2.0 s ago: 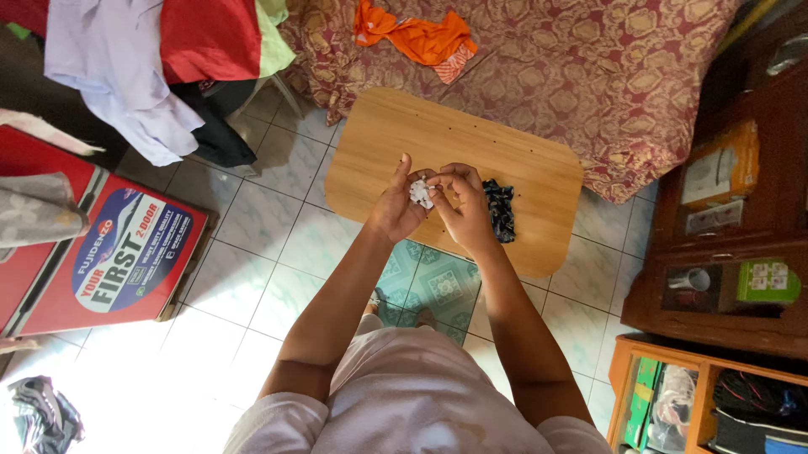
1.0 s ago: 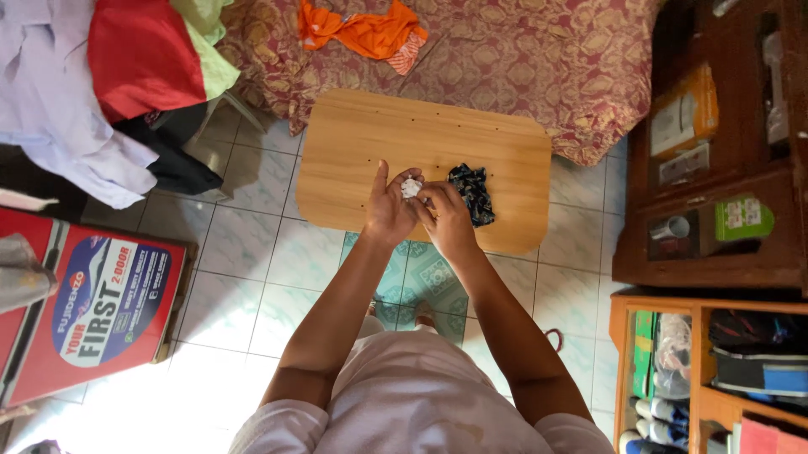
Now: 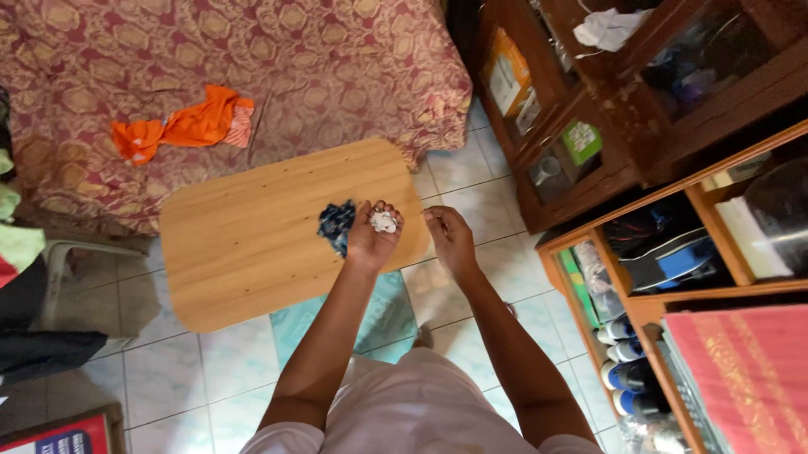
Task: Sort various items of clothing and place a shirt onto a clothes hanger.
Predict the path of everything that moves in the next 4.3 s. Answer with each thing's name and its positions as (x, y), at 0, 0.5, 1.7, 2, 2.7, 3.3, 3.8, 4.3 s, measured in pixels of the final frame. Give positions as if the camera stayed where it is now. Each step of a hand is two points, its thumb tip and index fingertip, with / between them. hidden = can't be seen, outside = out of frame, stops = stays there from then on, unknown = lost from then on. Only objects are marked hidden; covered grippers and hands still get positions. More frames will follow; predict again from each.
crumpled white paper scraps: (383, 222) (452, 165) (430, 21) (410, 7) outside outside (385, 3) outside
maroon and gold patterned sofa cover: (240, 82) (240, 82) (240, 82) (240, 82) (240, 82) (240, 82) (240, 82) outside
left hand: (367, 201)/(378, 208) (441, 147)/(450, 151) (415, 13)/(423, 10) (395, 1)/outside outside outside (372, 1)/outside outside
right hand: (430, 216)/(427, 214) (501, 154)/(497, 153) outside outside outside outside outside outside

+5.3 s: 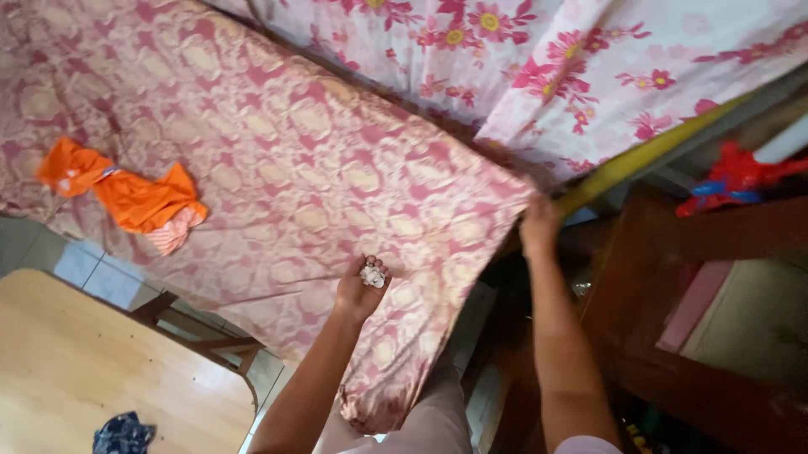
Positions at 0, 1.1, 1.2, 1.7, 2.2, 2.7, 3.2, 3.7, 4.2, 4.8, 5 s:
crumpled white paper scraps: (372, 275) (404, 281) (412, 279) (382, 279) (344, 308) (277, 373) outside outside outside outside (254, 443)
maroon and gold patterned sofa cover: (259, 183) (270, 196) (271, 187) (277, 194) (248, 202) (263, 258) (278, 304) (290, 287) (304, 276) (309, 260) (309, 260)
left hand: (363, 256)/(368, 263) (397, 261)/(401, 268) (405, 256)/(410, 263) (374, 258)/(380, 266) (336, 284)/(339, 292) (270, 353)/(272, 359) (260, 439)/(262, 449) (271, 445)/outside (260, 451)/outside (253, 431)/(255, 443) (249, 421)/(251, 431)
right hand: (535, 197)/(528, 202) (532, 193)/(538, 197) (493, 208)/(510, 201) (521, 191)/(526, 191) (458, 261)/(475, 249) (384, 352)/(395, 343) (341, 450)/(347, 427) (356, 448)/(367, 440) (375, 415)/(377, 416) (368, 421)/(375, 414) (353, 367)/(355, 363)

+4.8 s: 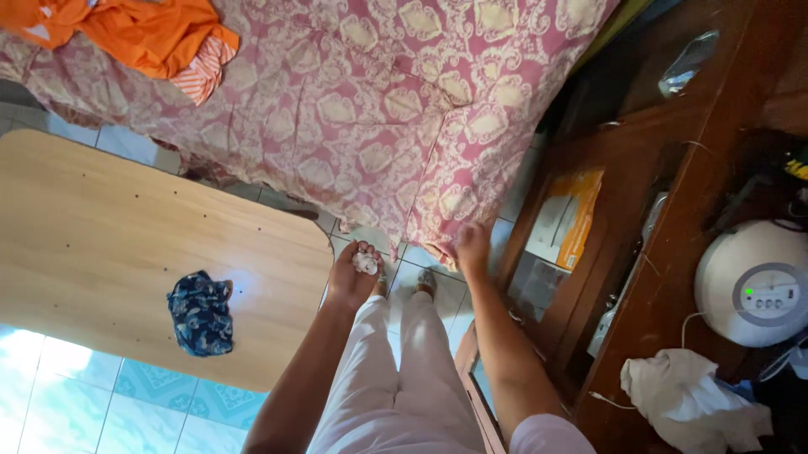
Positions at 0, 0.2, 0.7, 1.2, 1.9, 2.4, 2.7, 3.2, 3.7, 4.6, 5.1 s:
crumpled white paper scraps: (365, 262) (357, 253) (367, 242) (368, 238) (274, 290) (297, 307) hidden hidden hidden outside (171, 350)
light wooden table: (151, 256) (151, 256) (151, 256) (151, 256) (151, 256) (150, 286) (194, 274) (208, 260) (203, 282) (163, 396) (163, 396)
left hand: (353, 242)/(361, 250) (345, 234)/(353, 240) (354, 227)/(361, 232) (354, 221)/(361, 225) (250, 280)/(259, 282) (281, 301)/(286, 302) (215, 381)/(234, 371) (222, 385)/(234, 378) (221, 417)/(228, 407) outside (140, 348)/(149, 345)
right hand: (460, 231)/(465, 224) (436, 178)/(436, 175) (442, 156)/(445, 152) (439, 161)/(444, 156) (287, 253)/(285, 248) (277, 233)/(278, 211) (253, 226)/(265, 212) (238, 232)/(258, 199) (240, 267)/(261, 239) (261, 351)/(254, 328) (226, 239)/(235, 224)

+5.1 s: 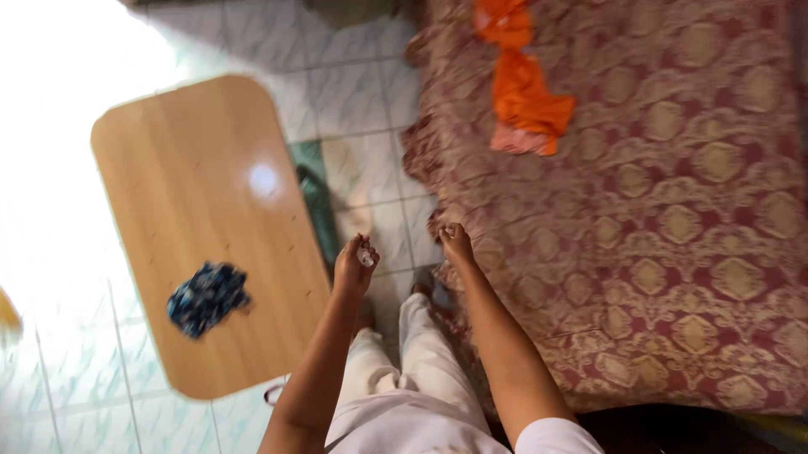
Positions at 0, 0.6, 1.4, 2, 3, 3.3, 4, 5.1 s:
crumpled white paper scraps: (366, 256) (461, 173) (441, 37) outside hidden hidden hidden hidden
orange garment with striped panel: (521, 82) (521, 82) (521, 82) outside outside outside outside outside
left hand: (355, 232)/(361, 238) (464, 153)/(470, 154) (449, 24)/(454, 29) outside outside outside outside outside
right hand: (440, 229)/(448, 225) (532, 175)/(537, 173) (516, 128)/(520, 130) outside outside outside outside outside

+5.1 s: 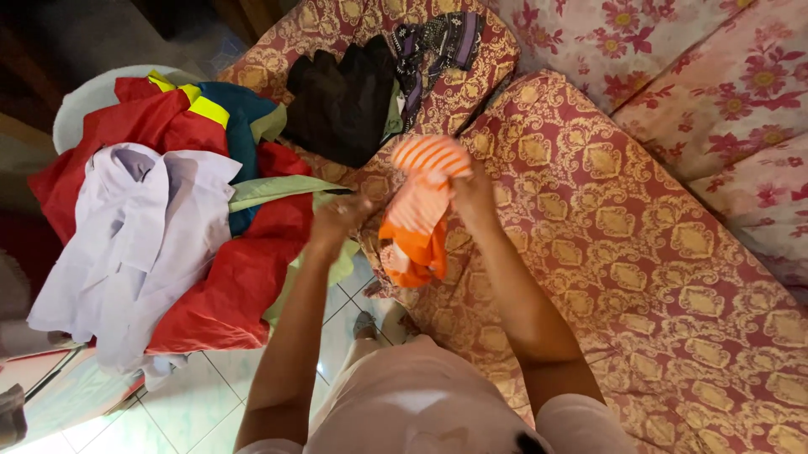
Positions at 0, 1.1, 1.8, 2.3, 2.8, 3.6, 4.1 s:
crumpled white paper scraps: hidden hidden hidden (306, 221) (296, 208) (312, 203) (305, 194)
orange garment with striped panel: (420, 212) (455, 192) (482, 179) (421, 219) (457, 176) (456, 218) (440, 186)
left hand: (365, 203)/(364, 198) (421, 238)/(416, 237) (366, 222)/(367, 217) (304, 196)/(304, 194) (308, 184)/(310, 184) (313, 181)/(314, 183) (299, 171)/(301, 170)
right hand: (442, 176)/(440, 159) (485, 167)/(479, 153) (567, 135)/(539, 119) (515, 175)/(492, 172) (568, 153)/(568, 131) (595, 177)/(607, 161) (557, 190)/(581, 150)

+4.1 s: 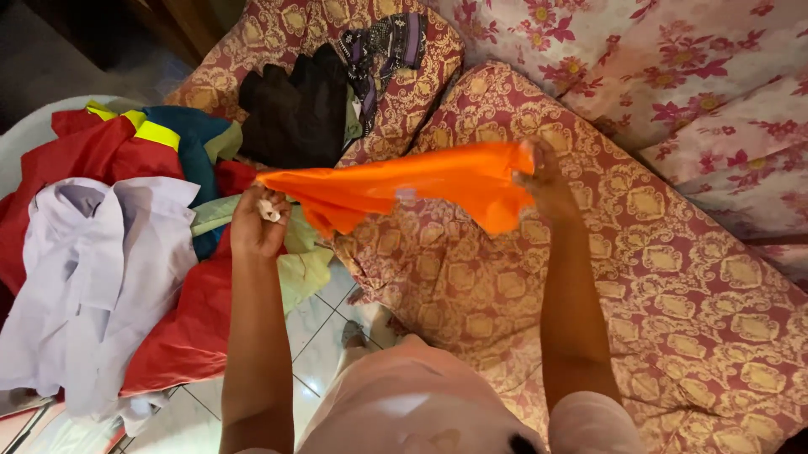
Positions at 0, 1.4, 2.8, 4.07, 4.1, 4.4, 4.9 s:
crumpled white paper scraps: (269, 209) (278, 197) (303, 251) (325, 249) (324, 248) (324, 246) (359, 231)
orange garment with striped panel: (404, 185) (409, 209) (355, 162) (281, 124) stops
maroon and gold patterned sofa cover: (606, 296) (606, 296) (606, 296) (480, 193) (481, 193) (494, 199) (513, 202)
left hand: (259, 187)/(261, 186) (275, 178)/(275, 185) (303, 233)/(311, 228) (324, 234)/(326, 232) (323, 234)/(325, 232) (325, 231)/(327, 228) (361, 215)/(364, 216)
right hand: (514, 174)/(531, 134) (535, 142)/(543, 138) (344, 105)/(340, 101) (348, 231)/(355, 223) (348, 230)/(356, 223) (355, 233)/(356, 227) (392, 209)/(405, 207)

